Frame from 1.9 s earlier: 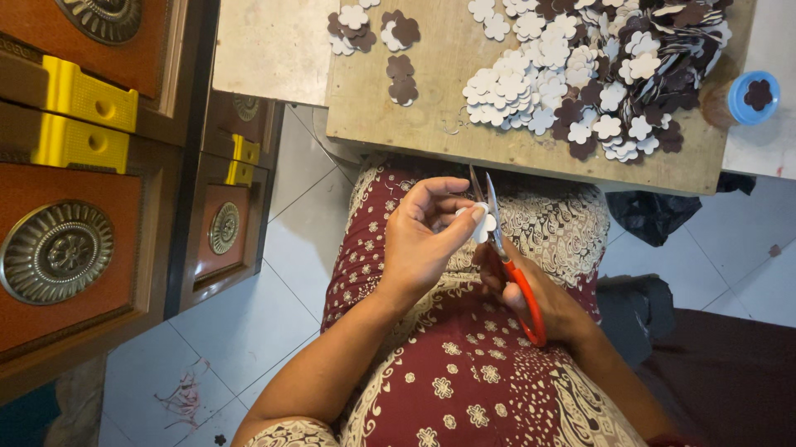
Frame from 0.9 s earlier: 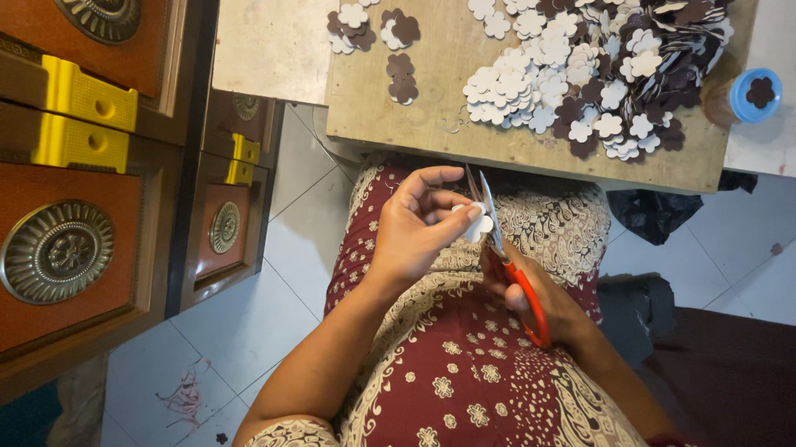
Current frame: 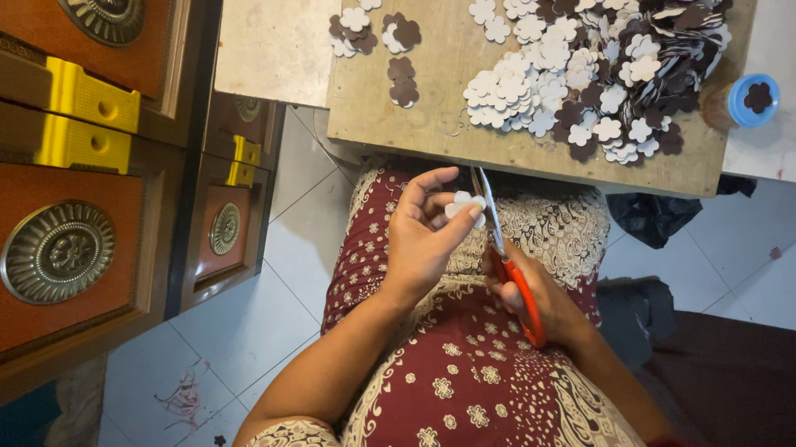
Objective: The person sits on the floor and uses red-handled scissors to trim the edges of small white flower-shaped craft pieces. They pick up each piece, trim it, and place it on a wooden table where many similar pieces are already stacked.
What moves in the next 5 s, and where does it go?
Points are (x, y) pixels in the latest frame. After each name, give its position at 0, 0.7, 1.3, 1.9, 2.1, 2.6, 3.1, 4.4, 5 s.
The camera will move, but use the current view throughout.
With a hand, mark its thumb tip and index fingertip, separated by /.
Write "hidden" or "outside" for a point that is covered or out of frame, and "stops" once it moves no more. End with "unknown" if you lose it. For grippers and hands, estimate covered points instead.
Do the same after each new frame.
white flower-shaped craft piece: (465, 209) (462, 210) (450, 204) (455, 206) (455, 205) (456, 202) (461, 202) (483, 214) (482, 217)
left hand: (473, 212)/(451, 173) (470, 215)/(452, 176) (452, 207)/(434, 170) (460, 209)/(442, 174) (461, 208)/(442, 169) (453, 204)/(428, 161) (458, 206)/(444, 174) (484, 217)/(475, 211) (482, 216)/(479, 200)
right hand: (515, 288)/(485, 265) (511, 287)/(478, 243) (513, 295)/(493, 282) (508, 291)/(478, 264) (512, 292)/(483, 269) (506, 292)/(491, 282) (508, 292)/(482, 270) (511, 286)/(470, 257) (513, 287)/(476, 234)

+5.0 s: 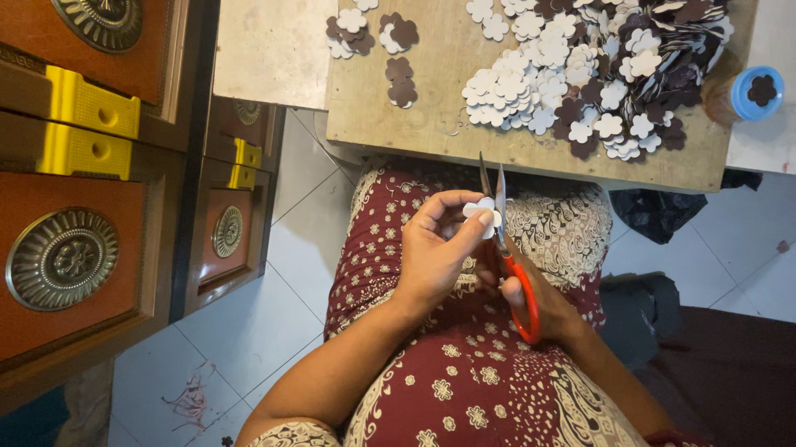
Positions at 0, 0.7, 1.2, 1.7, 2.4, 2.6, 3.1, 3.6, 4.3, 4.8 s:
white flower-shaped craft piece: (483, 217) (469, 217) (464, 217) (468, 222) (467, 222) (467, 221) (460, 219) (455, 218) (455, 217) (447, 209)
left hand: (482, 216)/(479, 200) (470, 215)/(465, 196) (467, 214)/(465, 195) (469, 219)/(465, 199) (469, 219)/(465, 201) (468, 219)/(465, 201) (466, 217)/(462, 199) (464, 211)/(457, 195) (464, 213)/(450, 187) (455, 203)/(437, 164)
right hand: (515, 288)/(477, 234) (515, 292)/(478, 252) (508, 289)/(477, 234) (510, 286)/(476, 245) (507, 290)/(475, 247) (507, 289)/(476, 246) (507, 285)/(480, 265) (504, 288)/(471, 253) (512, 290)/(483, 273) (505, 289)/(491, 283)

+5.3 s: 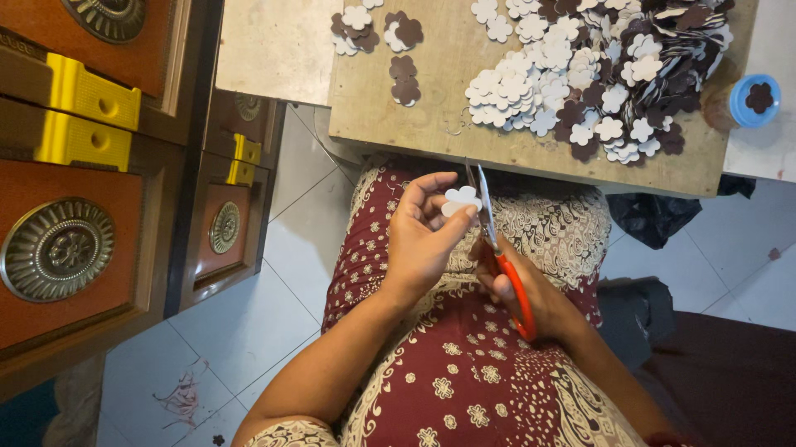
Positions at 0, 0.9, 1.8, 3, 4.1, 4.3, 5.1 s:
white flower-shaped craft piece: (461, 204) (453, 201) (457, 205) (480, 214) (472, 221) (469, 223) (463, 222)
left hand: (469, 211)/(452, 178) (456, 210)/(441, 179) (456, 207)/(448, 179) (474, 207)/(471, 201) (468, 210)/(467, 205) (468, 209)/(466, 206) (463, 211)/(457, 200)
right hand: (503, 279)/(479, 230) (503, 285)/(486, 277) (503, 283)/(473, 265) (508, 286)/(471, 259) (512, 287)/(473, 258) (507, 290)/(471, 247) (511, 289)/(478, 263)

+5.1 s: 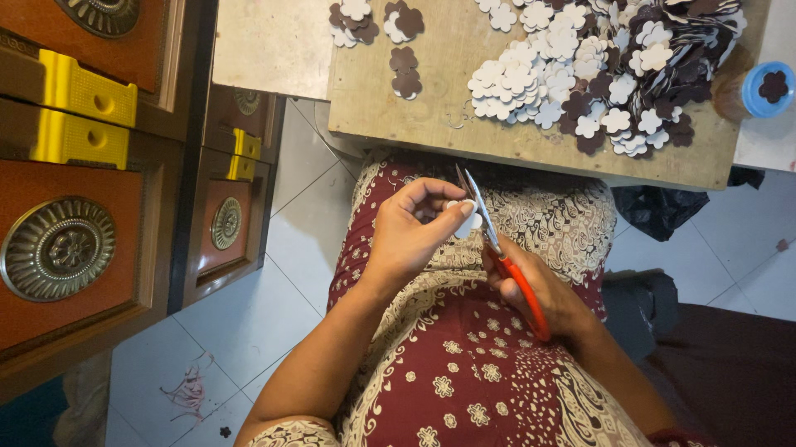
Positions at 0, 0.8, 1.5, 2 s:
red-handled scissors: (500, 255) (503, 238) (510, 231) (533, 219)
white flower-shaped craft piece: (465, 219) (448, 189) (462, 158) (516, 64)
left hand: (466, 208)/(460, 196) (439, 179)/(440, 165) (455, 156)/(449, 137) (525, 72)/(499, 42)
right hand: (515, 287)/(481, 260) (504, 259)/(489, 261) (509, 246)/(490, 251) (534, 235)/(509, 243)

